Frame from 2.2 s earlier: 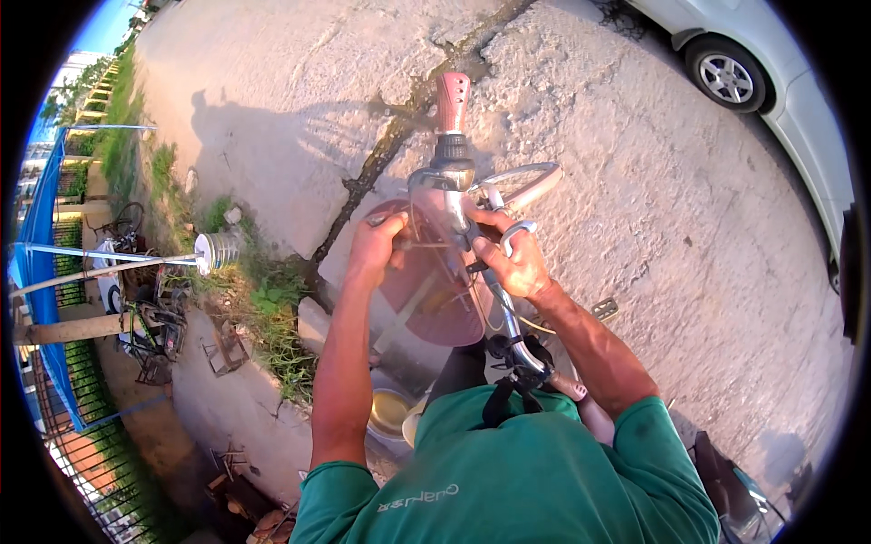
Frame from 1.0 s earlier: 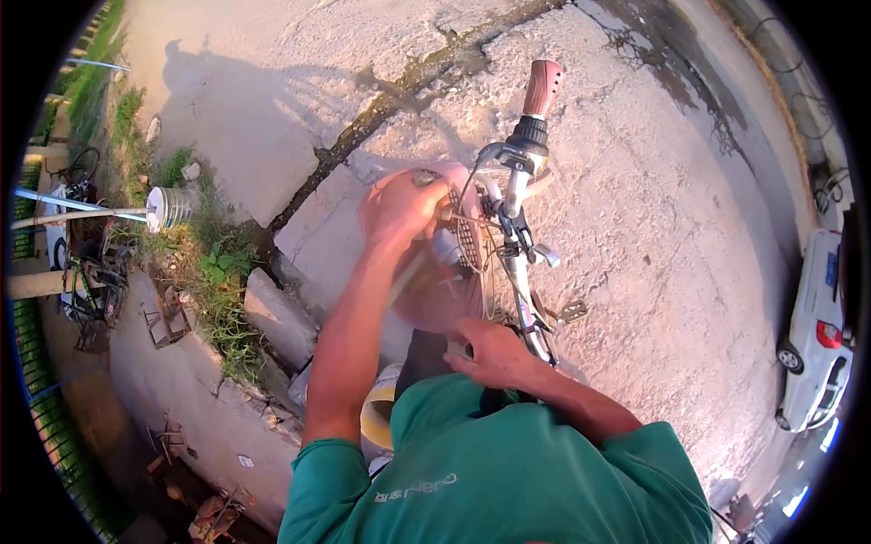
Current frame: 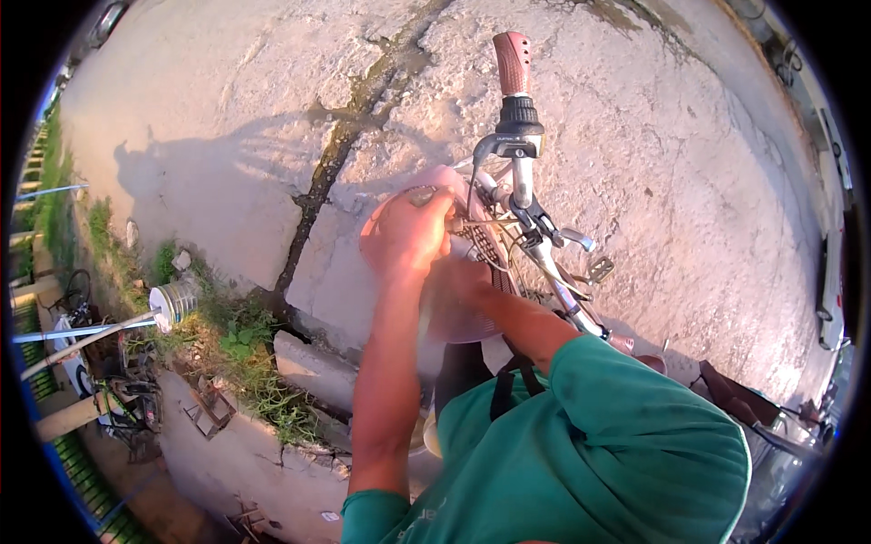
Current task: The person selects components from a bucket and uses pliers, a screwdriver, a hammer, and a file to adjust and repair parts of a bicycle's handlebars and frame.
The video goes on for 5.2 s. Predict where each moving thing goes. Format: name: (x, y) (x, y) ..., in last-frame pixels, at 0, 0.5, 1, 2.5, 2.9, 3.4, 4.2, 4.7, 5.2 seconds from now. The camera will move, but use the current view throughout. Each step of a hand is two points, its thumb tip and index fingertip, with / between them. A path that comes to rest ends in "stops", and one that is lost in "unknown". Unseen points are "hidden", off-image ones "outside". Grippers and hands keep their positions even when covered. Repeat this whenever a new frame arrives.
long flat screwdriver: hidden hidden (574, 308) (552, 287) (555, 294) (567, 302) (566, 315) (530, 327) (551, 318)
silver brake lever: (573, 237) (573, 237) (573, 237) (573, 237) (573, 237) (573, 237) (575, 209) (562, 217) (577, 205)
bunch of hex keys: (422, 197) (423, 197) (436, 208) (434, 199) (434, 210) hidden hidden hidden hidden
left hand: (446, 193)/(445, 206) (444, 191)/(441, 211) (435, 183)/(434, 202) (445, 196)/(446, 206) (426, 217)/(426, 220) (449, 277)/(437, 249) (561, 235)/(550, 210) (551, 240)/(543, 214) (556, 241)/(541, 222)
right hand: (450, 272)/(455, 270) (458, 304)/(458, 293) (596, 361)/(588, 321) (564, 340)/(564, 304) (568, 339)/(564, 305) (578, 337)/(569, 344) (565, 355)/(544, 332) (515, 360)/(504, 351) (535, 359)/(531, 350)

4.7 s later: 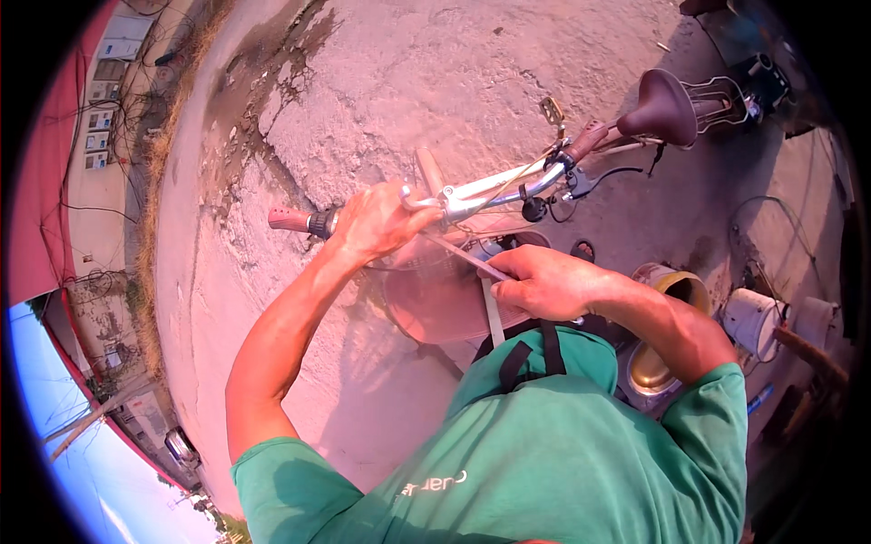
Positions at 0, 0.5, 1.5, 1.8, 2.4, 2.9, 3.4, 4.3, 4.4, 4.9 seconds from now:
long flat screwdriver: (479, 264) (477, 242) (467, 192) (452, 173) (438, 169) (429, 179) (403, 165) (450, 202) (453, 205) (459, 212)
silver brake lever: (410, 199) (403, 182) (397, 157) (397, 155) (389, 149) (384, 150) (383, 153) (402, 153) (405, 153) (415, 146)
white bicycle with pink basket: (490, 185) (485, 187) (462, 208) (484, 187) (475, 178) (465, 173) (459, 174) (463, 178) (464, 179) (481, 179)
left hand: (429, 211)/(412, 209) (435, 204)/(423, 209) (431, 190)/(414, 207) (428, 190)/(407, 214) (419, 180)/(406, 207) (413, 174)/(405, 203) (399, 171)/(398, 204) (422, 162)/(412, 205) (424, 162)/(413, 205) (432, 159)/(419, 198)
right hand: (498, 291)/(499, 290) (506, 271)/(513, 264) (497, 203)/(514, 198) (477, 176)/(490, 173) (452, 152)/(478, 127) (433, 163)/(457, 134) (409, 162)/(418, 130) (460, 185)/(515, 183) (464, 189)/(521, 192) (470, 203)/(529, 217)

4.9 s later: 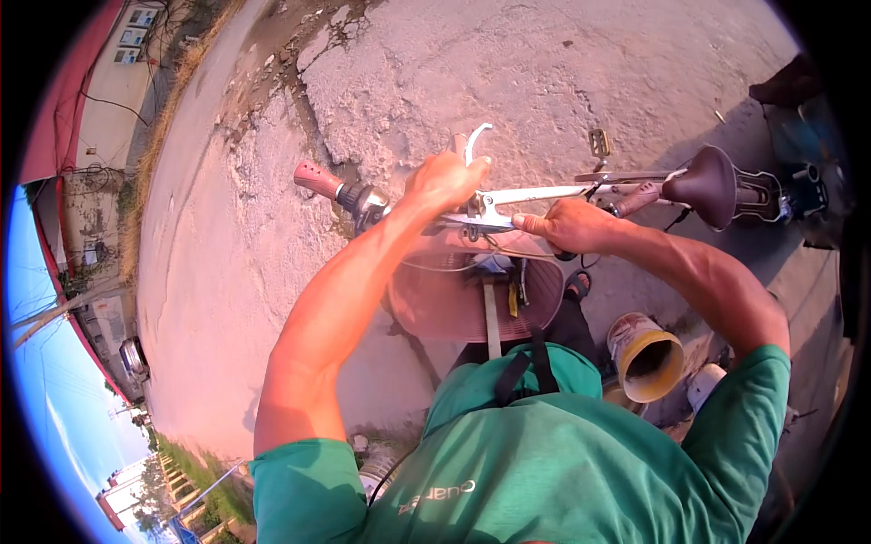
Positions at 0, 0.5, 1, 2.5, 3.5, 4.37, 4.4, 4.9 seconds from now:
long flat screwdriver: (498, 223) (496, 225) (474, 235) (360, 349) (419, 328) (364, 295) (364, 294) (354, 288)
silver brake lever: (474, 140) (484, 141) (491, 133) (476, 173) hidden hidden hidden (445, 214)
white bicycle with pink basket: (527, 196) (528, 197) (525, 193) (524, 229) (521, 219) (504, 227) (503, 226) (535, 190)
left hand: (487, 160)/(460, 193) (476, 199)/(467, 200) (471, 179)/(474, 182) (322, 336)/(285, 313) (406, 396)/(400, 358) (335, 344)/(347, 313) (333, 341)/(346, 313) (320, 334)/(333, 301)
right hand: (514, 220)/(562, 251) (515, 222)/(562, 254) (491, 236)/(505, 277) (404, 377)/(388, 351) (451, 185)/(461, 174) (469, 209)/(475, 190) (470, 212)/(476, 191) (456, 228)/(460, 205)

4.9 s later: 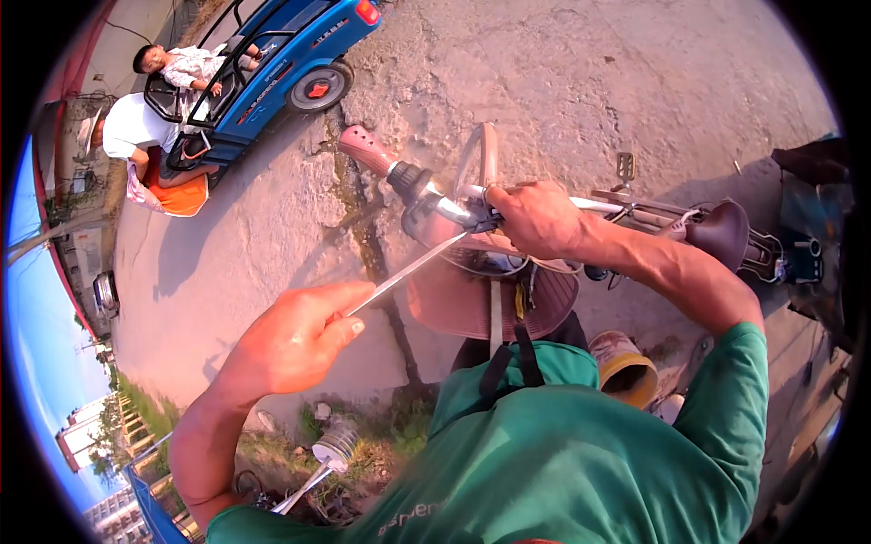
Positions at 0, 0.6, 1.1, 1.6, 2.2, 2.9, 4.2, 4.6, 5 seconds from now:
long flat screwdriver: (397, 279) (399, 253) (403, 271) (425, 266) (440, 250) (442, 294) (441, 290) (454, 299) (435, 284)
silver brake lever: (490, 211) (549, 249) (550, 258) (547, 260) (537, 264) (529, 264) (531, 255) (518, 258) (524, 255)
white bicycle with pink basket: (578, 207) (567, 238) (568, 241) (567, 240) (560, 195) (568, 199) (571, 231) stops
left hand: (353, 326)/(369, 288) (349, 292)/(366, 264) (360, 315)/(370, 287) (389, 319)/(389, 282) (413, 289)/(411, 269) (423, 346)/(417, 315) (421, 343)/(418, 319) (440, 354)/(432, 327) (414, 330)/(413, 296)
right hand: (499, 229)/(506, 205) (506, 229)/(498, 216) (505, 235)/(499, 214) (501, 236)/(502, 218) (498, 236)/(493, 216) (511, 231)/(489, 203) stops

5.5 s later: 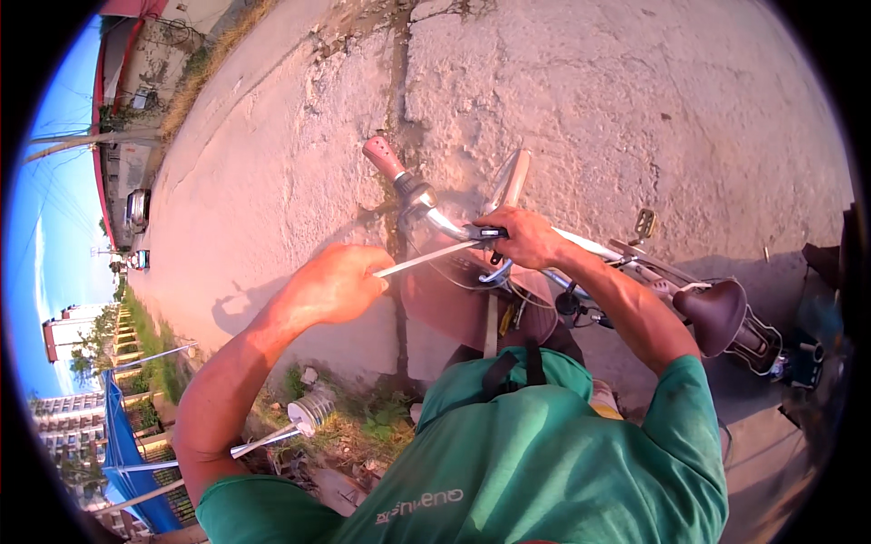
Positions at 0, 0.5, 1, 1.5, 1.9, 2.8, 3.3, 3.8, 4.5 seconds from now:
long flat screwdriver: (416, 261) (433, 268) (434, 269) (400, 322) hidden hidden hidden hidden hidden
claw hammer: (491, 320) (491, 320) (491, 320) (491, 320) (486, 322) (521, 300) (572, 215) (538, 231) (617, 217)
silver brake lever: (497, 272) (499, 254) (525, 218) (533, 191) (533, 191) (533, 191) (537, 180) (547, 184) (551, 186)
white bicycle with pink basket: (572, 242) (558, 262) (561, 241) (561, 241) (561, 241) (561, 241) (565, 233) (588, 231) (587, 229)
left hand: (381, 284)/(388, 268) (392, 309)/(397, 292) (398, 311)/(403, 294) (367, 344)/(373, 329) (417, 315)/(424, 300) (463, 184)/(482, 180) (516, 161)/(527, 187) (537, 168)/(551, 201) (544, 169)/(553, 213)
right hand: (498, 242)/(476, 221) (499, 232)/(480, 219) (521, 247)/(521, 209) (472, 330)/(492, 315) (480, 323)/(502, 312) (530, 342)/(531, 331) (586, 242)/(580, 268) (552, 264)/(570, 291) (614, 252)/(608, 277)

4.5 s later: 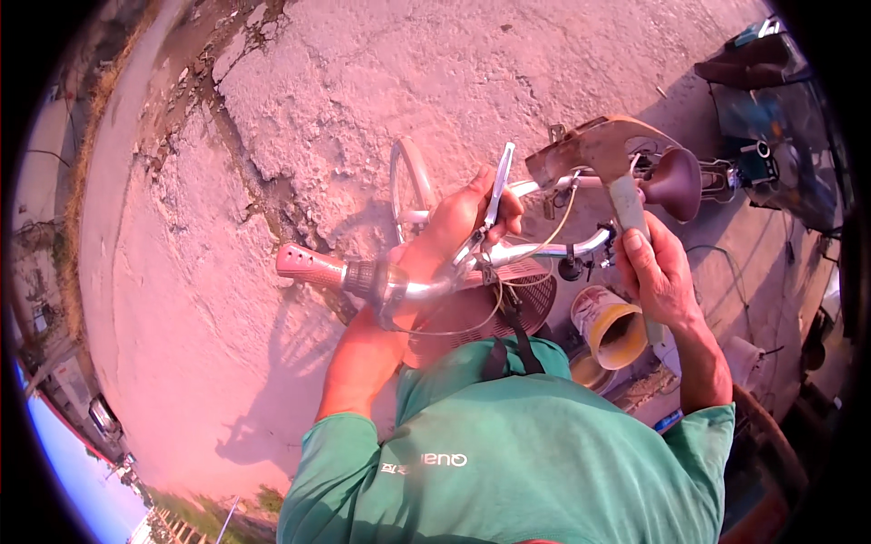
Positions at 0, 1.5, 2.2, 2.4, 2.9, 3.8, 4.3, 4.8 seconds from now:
claw hammer: (625, 201) (653, 251) (528, 325) (596, 294) (567, 314) (600, 312) (591, 299) (591, 313)
silver brake lever: (499, 182) (486, 234) hidden hidden hidden (629, 140) stops
left hand: (480, 167)/(515, 209) (481, 175)/(517, 220) (511, 201)/(538, 253) (495, 194)/(522, 248) (491, 206)/(514, 241) (484, 187)/(505, 242) (467, 178)/(503, 235) (463, 187)/(500, 232)
right hand: (628, 232)/(625, 253) (620, 278)/(620, 283) (544, 334)/(564, 333) (578, 315)/(588, 320) (555, 324)/(560, 337) (577, 321)/(573, 331) (571, 310)/(575, 319) (560, 322)/(565, 324)

